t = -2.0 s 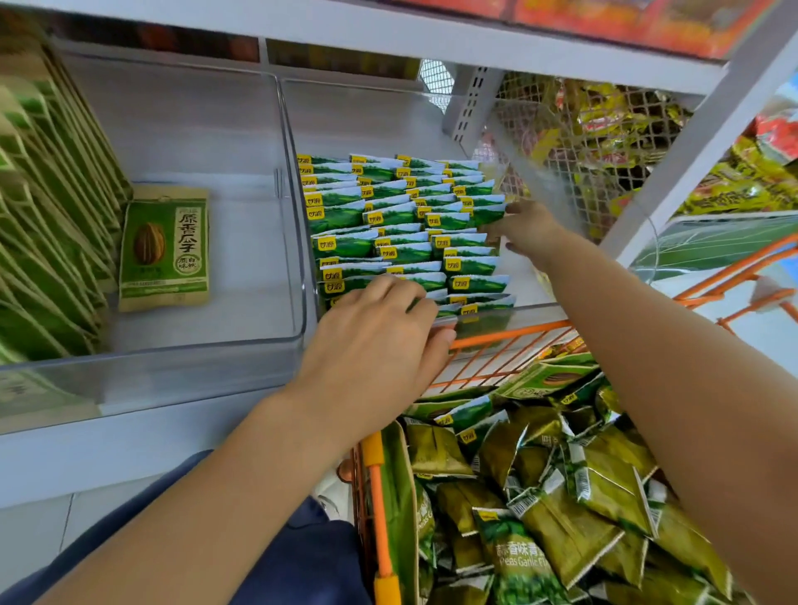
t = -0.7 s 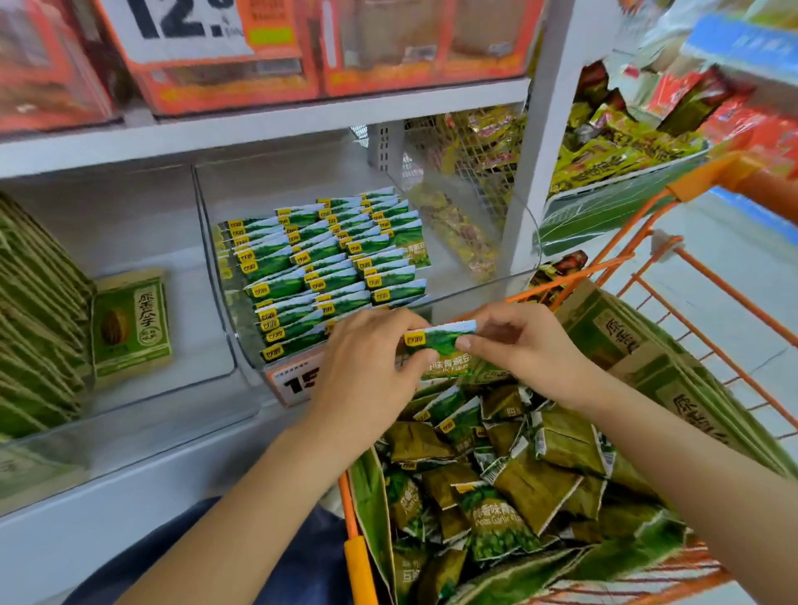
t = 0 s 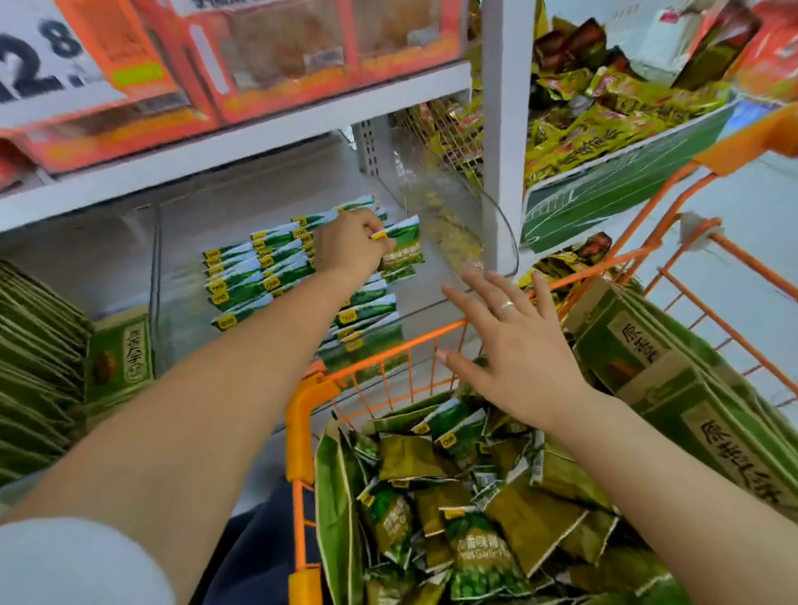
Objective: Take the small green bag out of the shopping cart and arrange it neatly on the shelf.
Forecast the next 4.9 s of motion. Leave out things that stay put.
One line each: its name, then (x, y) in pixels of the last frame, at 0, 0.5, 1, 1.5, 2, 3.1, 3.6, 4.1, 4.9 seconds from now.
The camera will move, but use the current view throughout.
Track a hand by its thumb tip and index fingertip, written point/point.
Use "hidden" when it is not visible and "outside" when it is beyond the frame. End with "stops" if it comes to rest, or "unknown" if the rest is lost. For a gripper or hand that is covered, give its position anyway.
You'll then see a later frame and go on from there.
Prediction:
small green pea snack bag: (399, 246) (399, 265) (390, 276) (390, 276) hidden hidden hidden hidden hidden
small green pea snack bag: hidden hidden hidden (410, 375) (398, 241) (398, 281) (398, 281) (398, 281) hidden
small green pea snack bag: hidden hidden hidden hidden hidden (503, 418) (463, 405) (431, 378) (419, 271)
left hand: (398, 238)/(384, 232) (377, 248)/(375, 223) (400, 451)/(402, 463) (390, 354)/(400, 357) (391, 243)/(382, 234) (428, 390)/(444, 388) (430, 383)/(439, 360) (434, 381)/(424, 360) (417, 267)/(396, 254)
right hand: (438, 346)/(447, 290) (443, 348)/(448, 285) (471, 349)/(447, 282) (421, 353)/(420, 334) (443, 337)/(453, 296) (515, 418)/(509, 392) (481, 410)/(491, 407) (451, 356)/(443, 360) (479, 316)/(482, 266)

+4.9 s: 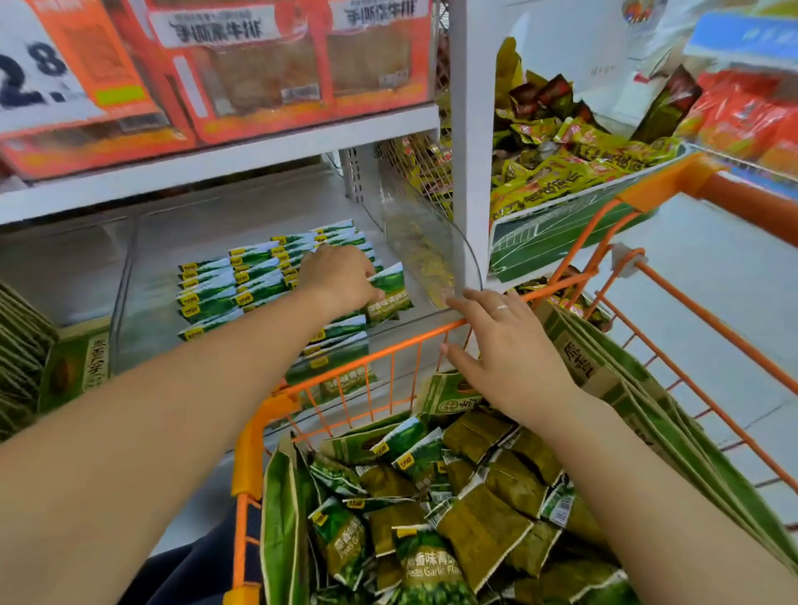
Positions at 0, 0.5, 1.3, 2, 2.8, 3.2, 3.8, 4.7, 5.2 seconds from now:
small green pea snack bag: (389, 293) (381, 302) (365, 302) (365, 302) hidden hidden hidden hidden hidden
small green pea snack bag: hidden hidden hidden (405, 347) (386, 268) (396, 305) (381, 307) stops
small green pea snack bag: hidden hidden hidden hidden hidden hidden hidden (409, 389) (391, 360)
left hand: (388, 290)/(369, 276) (378, 302)/(354, 296) (412, 399)/(418, 408) (390, 337)/(390, 325) (381, 269)/(362, 269) (386, 305)/(372, 301) (384, 280)/(379, 248) (397, 400)/(402, 374) (402, 374)/(403, 357)
right hand: (441, 339)/(447, 291) (445, 319)/(456, 318) (468, 434)/(457, 417) (411, 375)/(400, 348) (425, 344)/(439, 291) (431, 346)/(437, 290) (425, 334)/(423, 327) (421, 344)/(415, 374) (411, 334)/(412, 330)

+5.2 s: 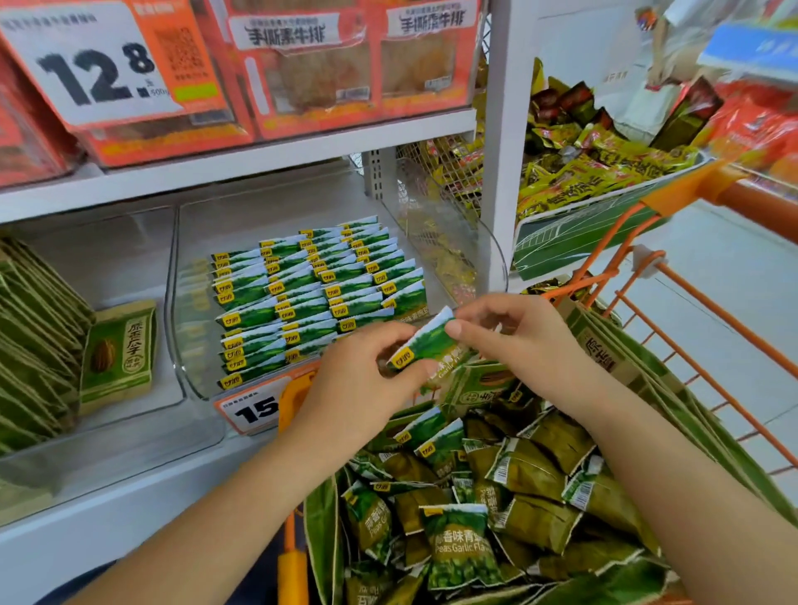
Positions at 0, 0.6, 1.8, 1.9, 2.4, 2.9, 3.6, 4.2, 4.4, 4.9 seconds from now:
small green pea snack bag: (430, 347) (418, 301) (409, 310) (409, 310) hidden hidden hidden hidden hidden hidden
small green pea snack bag: hidden hidden (473, 380) (461, 361) (412, 295) (421, 300) (412, 317) (412, 317) (412, 317) hidden
small green garlic pea bag: (459, 545) (459, 545) (459, 545) (459, 545) (459, 545) (459, 545) (459, 545) (451, 507) (448, 431) (413, 351)
left hand: (438, 360)/(441, 344) (404, 308)/(395, 303) (463, 402)/(452, 394) (446, 392)/(441, 378) (428, 300)/(425, 287) (392, 308)/(399, 298) (439, 412)/(444, 422) (426, 399)/(431, 402) (448, 399)/(438, 403) (428, 365)/(421, 337)
right hand: (448, 323)/(448, 320) (462, 335)/(463, 310) (464, 361)/(457, 354) (460, 348)/(457, 334) (453, 330)/(458, 322) (466, 329)/(467, 314) (460, 486)/(448, 455) (426, 489)/(443, 467) (426, 409)/(448, 398) (424, 361)/(444, 361)

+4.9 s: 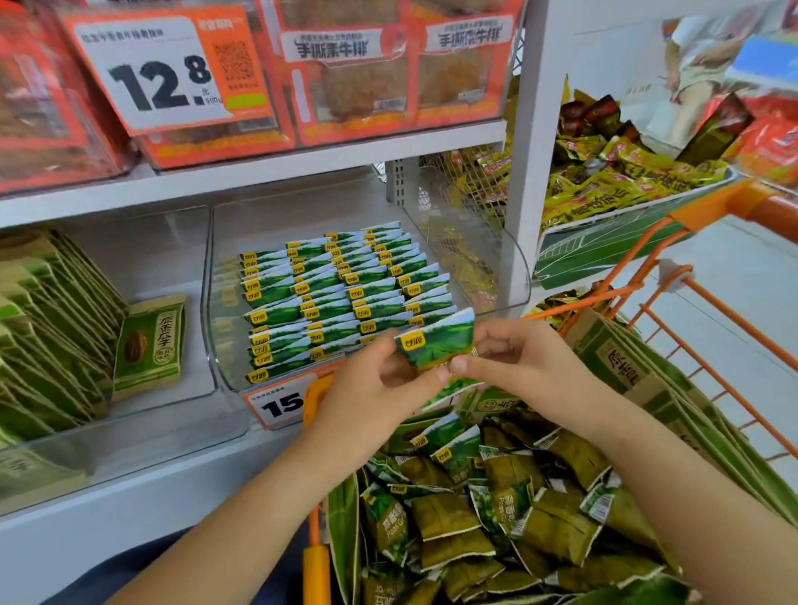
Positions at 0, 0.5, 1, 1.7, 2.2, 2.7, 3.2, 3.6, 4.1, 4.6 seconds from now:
small green garlic pea bag: (439, 353) (450, 279) (449, 319) (438, 331) (438, 331) (438, 331) (438, 331) (438, 331) hidden hidden
small green pea snack bag: hidden hidden hidden hidden hidden hidden (510, 518) (476, 427) (442, 270) (410, 218)
left hand: (454, 368)/(447, 340) (450, 273)/(434, 268) (428, 316)/(420, 308) (475, 285)/(454, 297) (470, 287)/(436, 294) (444, 247)/(450, 250) (429, 462)/(421, 459) (449, 398)/(448, 418) (389, 305)/(389, 294) (354, 313)/(354, 300)
right hand: (449, 363)/(467, 366) (480, 335)/(495, 299) (478, 338)/(491, 301) (481, 336)/(490, 306) (485, 339)/(488, 316) (492, 320)/(493, 309) (482, 523)/(497, 507) (456, 392)/(476, 395) (443, 264)/(480, 297) (427, 207)/(425, 206)

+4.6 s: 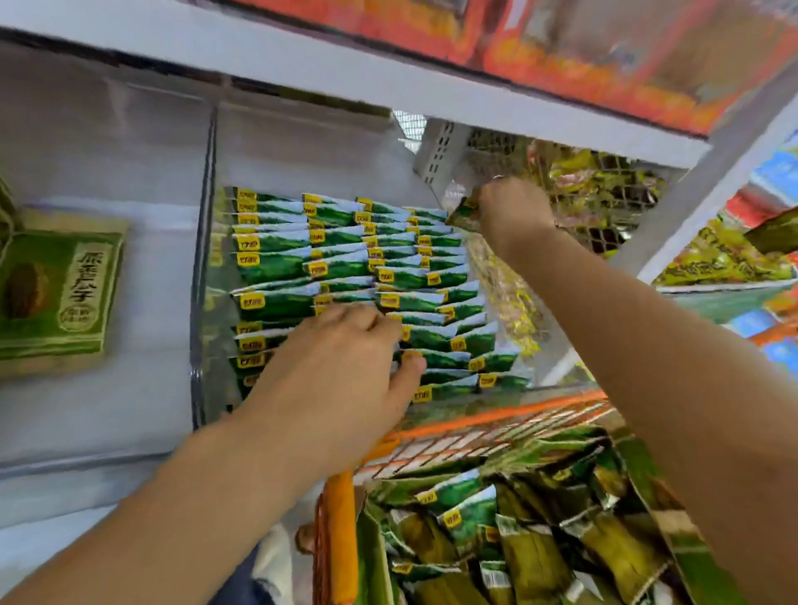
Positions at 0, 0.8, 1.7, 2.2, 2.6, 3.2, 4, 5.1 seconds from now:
small green pea snack bag: hidden hidden outside outside (618, 333) (468, 237) (469, 234) (513, 251)
left hand: (428, 346)/(408, 315) (474, 403)/(468, 395) (541, 587)/(526, 562) outside (453, 363)/(416, 338) (435, 330)/(412, 295) (428, 330)/(423, 293) outside/(512, 554)
right hand: (498, 207)/(491, 203) (563, 361)/(552, 355) outside outside (600, 330)/(606, 328) (489, 239)/(487, 230) (469, 245)/(470, 252) outside

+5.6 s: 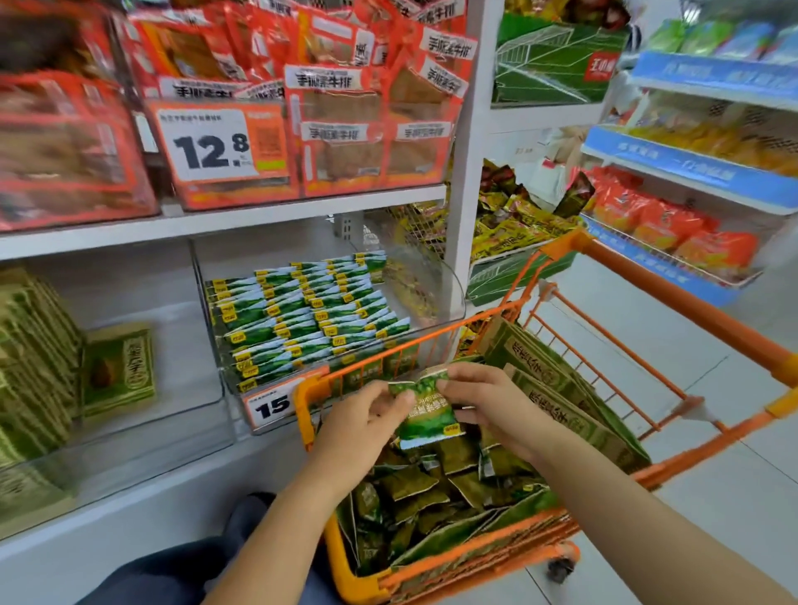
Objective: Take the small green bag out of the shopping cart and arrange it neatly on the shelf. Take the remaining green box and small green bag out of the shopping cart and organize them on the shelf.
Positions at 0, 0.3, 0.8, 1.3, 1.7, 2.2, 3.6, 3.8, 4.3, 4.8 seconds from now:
small green pea snack bag: (425, 409) (419, 446) (409, 408) (384, 256) (375, 254) (378, 268) stops
green sunflower seed box pack: hidden hidden hidden hidden hidden hidden (295, 434) (197, 417) (100, 346) (117, 371)
left hand: (419, 391)/(413, 397) (426, 431)/(411, 416) (415, 387)/(406, 361) (386, 260)/(382, 261) (376, 254)/(364, 242) (379, 270)/(372, 259) (267, 415)/(259, 400) (102, 401)/(100, 375) outside outside
right hand: (432, 385)/(427, 386) (467, 385)/(465, 373) (415, 408)/(413, 399) (422, 324)/(425, 336) (422, 323)/(420, 335) (420, 322)/(417, 336) (311, 401)/(314, 386) (200, 385)/(194, 391) (110, 332)/(113, 333) (109, 380)/(118, 370)

